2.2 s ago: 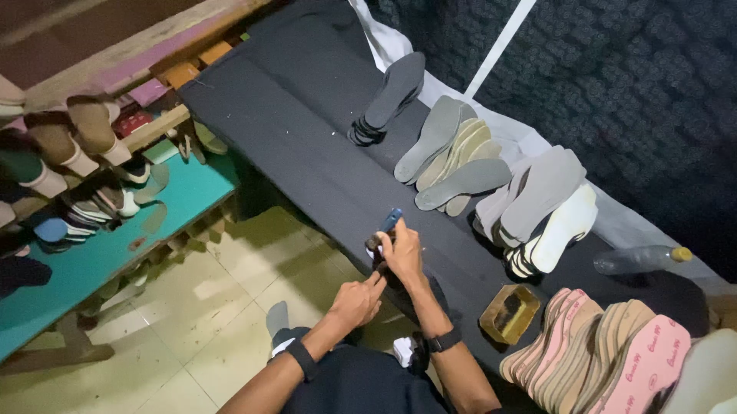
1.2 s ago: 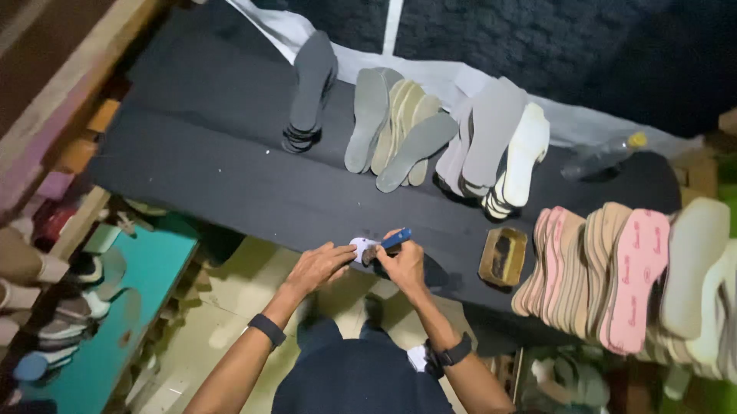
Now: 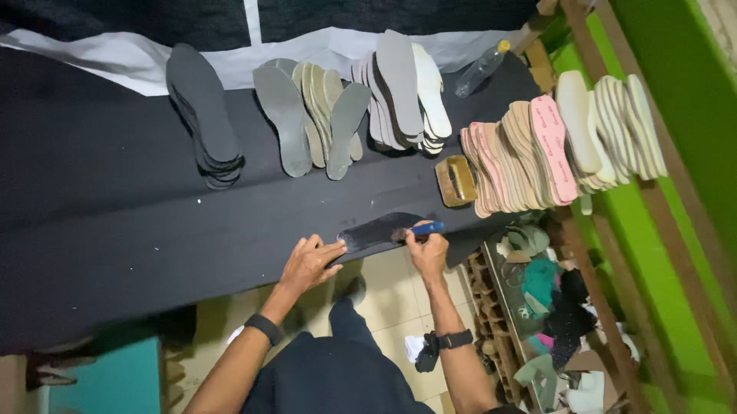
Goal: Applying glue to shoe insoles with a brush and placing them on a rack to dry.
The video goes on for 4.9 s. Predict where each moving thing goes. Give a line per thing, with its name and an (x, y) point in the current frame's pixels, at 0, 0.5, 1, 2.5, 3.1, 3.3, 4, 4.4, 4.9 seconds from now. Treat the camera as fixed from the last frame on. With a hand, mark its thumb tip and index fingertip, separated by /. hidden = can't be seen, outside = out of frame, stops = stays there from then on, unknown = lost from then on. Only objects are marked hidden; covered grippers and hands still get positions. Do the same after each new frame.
blue-handled glue brush: (419, 231) (425, 230) (436, 220) (484, 176) (487, 186) (476, 199) stops
black insole: (382, 231) (387, 232) (391, 230) (413, 223) (405, 231) (404, 233) (462, 288) (516, 338) (666, 340)
left hand: (339, 269)/(343, 247) (346, 270)/(350, 249) (350, 267)/(353, 246) (403, 249)/(395, 211) (398, 252)/(388, 220) (399, 253)/(384, 220) (442, 315)/(448, 273) (498, 338)/(518, 318) (655, 353)/(670, 331)
right hand: (408, 230)/(416, 227) (416, 229)/(423, 226) (428, 218)/(436, 216) (484, 175)/(489, 172) (499, 194)/(502, 199) (492, 218)/(502, 226) (463, 304)/(459, 304) (531, 349)/(534, 339) (626, 392)/(637, 372)

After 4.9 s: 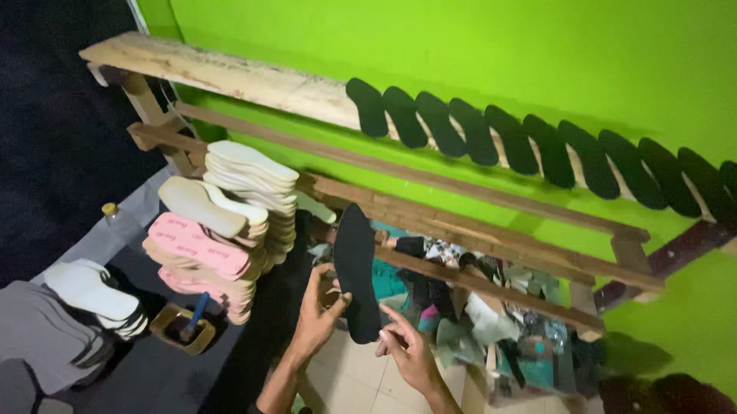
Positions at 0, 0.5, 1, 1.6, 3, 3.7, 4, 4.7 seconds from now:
black insole: (356, 273) (353, 190) (329, 114) (332, 105) (336, 90) (339, 88) (336, 93) (336, 93)
left hand: (349, 295)/(338, 270) (352, 207)/(340, 184) (323, 125)/(309, 103) (323, 96)/(312, 79) (340, 97)/(327, 83) (335, 90)/(326, 80) (323, 99)/(317, 89) (290, 251)/(283, 244)
right hand: (383, 334)/(383, 307) (379, 251)/(383, 225) (348, 171)/(354, 153) (340, 139)/(345, 126) (367, 134)/(370, 124) (364, 136)/(366, 127) (365, 153)/(368, 146) (343, 206)/(344, 202)

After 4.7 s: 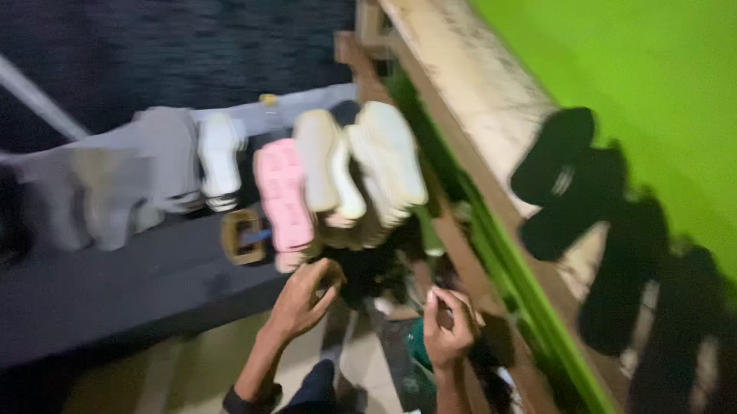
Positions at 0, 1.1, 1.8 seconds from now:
left hand: (337, 290)/(337, 276) outside outside
right hand: (433, 294)/(437, 290) outside outside

